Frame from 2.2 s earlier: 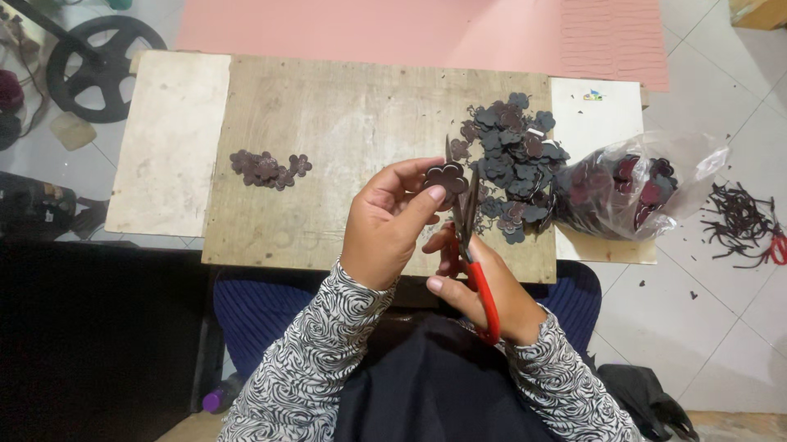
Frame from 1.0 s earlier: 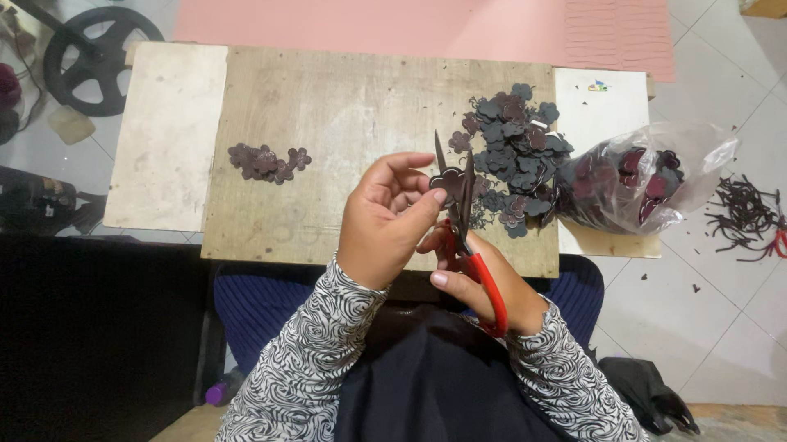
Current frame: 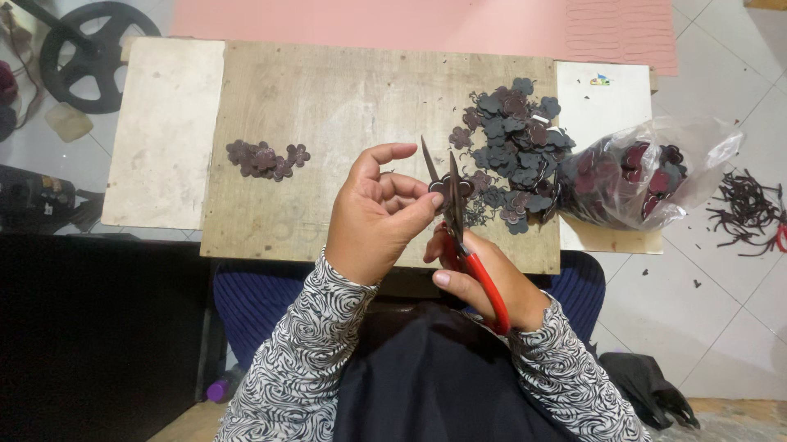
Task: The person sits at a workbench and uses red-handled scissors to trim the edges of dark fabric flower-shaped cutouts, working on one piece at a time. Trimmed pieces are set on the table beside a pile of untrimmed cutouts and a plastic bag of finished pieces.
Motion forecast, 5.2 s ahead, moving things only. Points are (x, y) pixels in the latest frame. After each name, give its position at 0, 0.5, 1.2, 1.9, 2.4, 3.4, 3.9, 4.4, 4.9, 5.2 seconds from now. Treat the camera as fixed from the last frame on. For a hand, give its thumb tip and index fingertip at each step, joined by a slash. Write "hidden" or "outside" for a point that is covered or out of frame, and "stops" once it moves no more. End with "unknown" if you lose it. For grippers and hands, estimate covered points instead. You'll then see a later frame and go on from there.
dark brown flower cutout: (450, 190) (450, 188) (449, 188) (450, 177) (445, 179) (445, 190) (454, 193) (444, 190) (421, 182) (415, 183)
left hand: (433, 200)/(413, 151) (435, 197)/(413, 152) (437, 198)/(420, 157) (440, 190)/(419, 156) (436, 192)/(414, 155) (436, 200)/(430, 172) (443, 209)/(433, 202) (438, 196)/(432, 193) (416, 187)/(414, 175) (409, 188)/(421, 173)
right hand: (436, 278)/(431, 254) (437, 264)/(434, 257) (439, 268)/(425, 245) (430, 254)/(426, 237) (435, 253)/(433, 254) (440, 264)/(421, 250) (446, 256)/(430, 248) (460, 252)/(431, 250) (449, 262)/(425, 233) (430, 271)/(413, 252)

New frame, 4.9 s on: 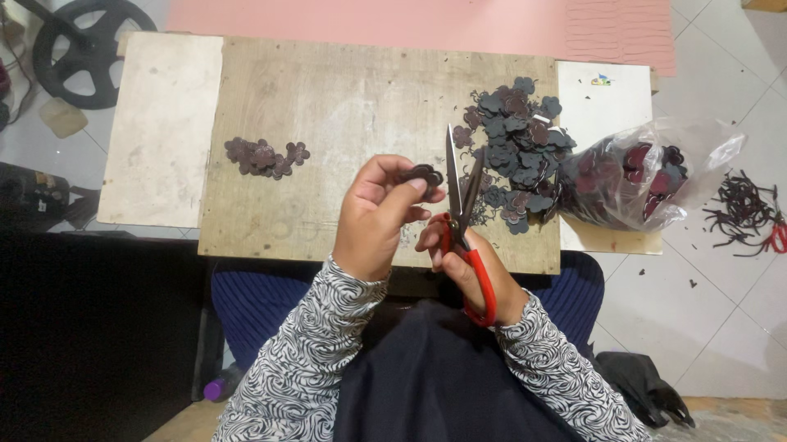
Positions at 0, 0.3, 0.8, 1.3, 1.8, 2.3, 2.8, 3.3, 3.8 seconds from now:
red-handled scissors: (459, 227) (445, 235) stops
left hand: (416, 184)/(415, 172) (410, 185)/(421, 170) (412, 191)/(405, 177) (417, 192)/(405, 166) (427, 198)/(411, 174) (427, 196)/(410, 173) (426, 196)/(408, 173) (427, 198)/(428, 200) (417, 203)/(416, 204)
right hand: (450, 260)/(425, 231) (430, 269)/(413, 250) (433, 275)/(413, 257) (437, 276)/(408, 256) (432, 270)/(412, 240) (442, 266)/(424, 251) (442, 264)/(425, 258) (451, 269)/(417, 246) (441, 273)/(426, 254)

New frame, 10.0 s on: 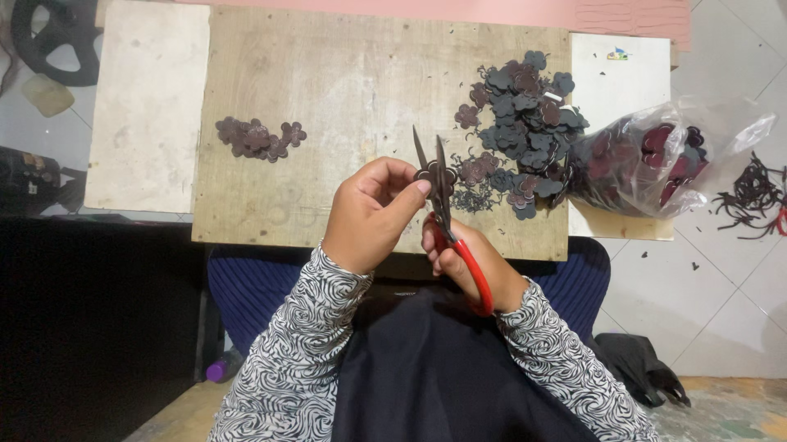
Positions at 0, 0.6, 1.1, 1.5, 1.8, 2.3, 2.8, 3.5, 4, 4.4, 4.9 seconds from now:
red-handled scissors: (444, 220) (497, 191) (513, 174) (521, 173) (512, 183) (445, 217) (447, 215) stops
dark brown flower cutout: (435, 179) (432, 171) (435, 176) (441, 180) (424, 164) (425, 157) (435, 171) (439, 173) (434, 177) stops
left hand: (423, 187)/(422, 185) (419, 185)/(416, 176) (425, 185)/(422, 179) (425, 191)/(425, 183) (410, 176)/(409, 169) (414, 173)/(409, 169) (424, 185)/(417, 183) (430, 187)/(423, 185) (427, 186)/(422, 182) (427, 184)/(428, 178) (429, 188)/(428, 176)
right hand: (447, 256)/(425, 248) (454, 210)/(450, 211) (445, 195)/(462, 180) (456, 205)/(470, 188) (457, 207)/(465, 199) (415, 266)/(418, 226) (416, 257)/(420, 227) (435, 247)/(427, 238) (438, 252)/(422, 237) (446, 246)/(415, 222) (445, 244)/(421, 231)

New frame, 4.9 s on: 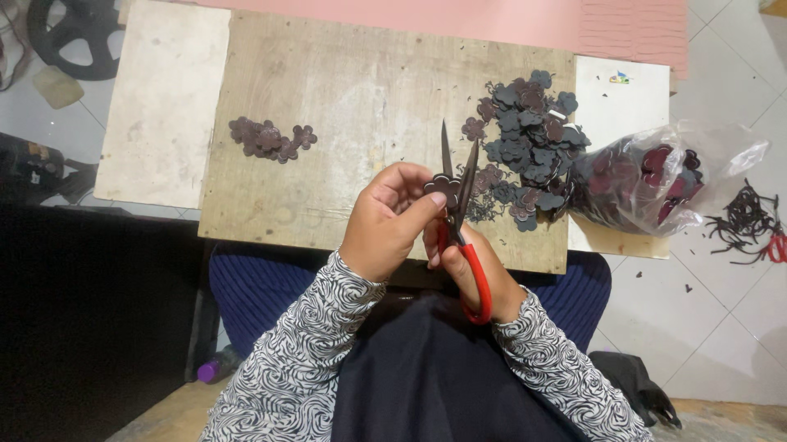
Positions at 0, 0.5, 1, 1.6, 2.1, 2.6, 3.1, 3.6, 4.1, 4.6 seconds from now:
red-handled scissors: (456, 225) (455, 225) (526, 187) (530, 177) (531, 171) (460, 224) (450, 233) (451, 234) (454, 233) (456, 224)
dark brown flower cutout: (443, 190) (441, 189) (450, 202) (444, 194) (441, 186) (428, 171) (436, 191) (438, 197) (442, 201) (446, 198)
left hand: (436, 197)/(435, 185) (431, 188)/(433, 183) (440, 200)/(442, 195) (438, 198)/(442, 189) (435, 192)/(436, 181) (423, 184)/(418, 162) (428, 201)/(422, 174) (433, 207)/(423, 186) (433, 206)/(430, 199) (437, 203)/(437, 193)
right hand: (450, 252)/(425, 238) (458, 257)/(421, 233) (466, 204)/(463, 194) (467, 200)/(481, 192) (465, 196)/(482, 186) (420, 262)/(426, 229) (421, 276)/(420, 243) (434, 269)/(421, 245) (456, 269)/(419, 234) (460, 261)/(422, 247)

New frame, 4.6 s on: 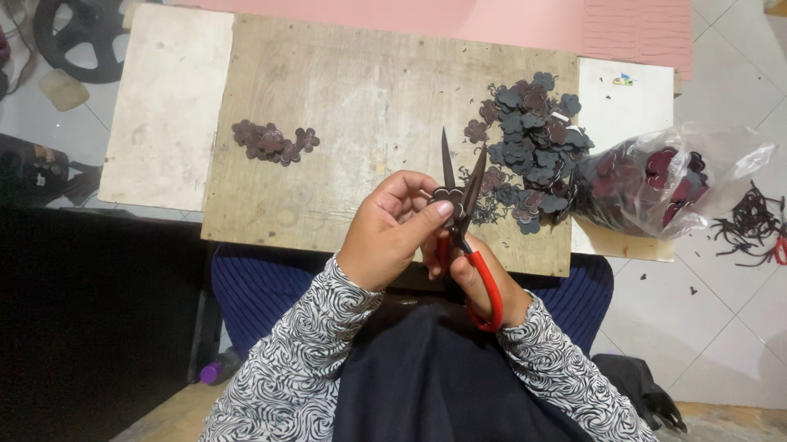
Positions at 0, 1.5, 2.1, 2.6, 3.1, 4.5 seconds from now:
red-handled scissors: (459, 228) (469, 220) (454, 228) (442, 234) stops
dark brown flower cutout: (449, 201) (435, 198) (416, 190) (417, 189) (427, 188) (432, 194)
left hand: (440, 207)/(440, 197) (431, 198)/(437, 185) (418, 193)/(430, 179) (414, 192)/(425, 174) (418, 199)/(406, 163) (419, 204)/(416, 193)
right hand: (463, 266)/(424, 250) (460, 250)/(428, 236) (440, 255)/(424, 231) (418, 272)/(411, 235) (425, 277)/(412, 242) (421, 282)/(410, 241)

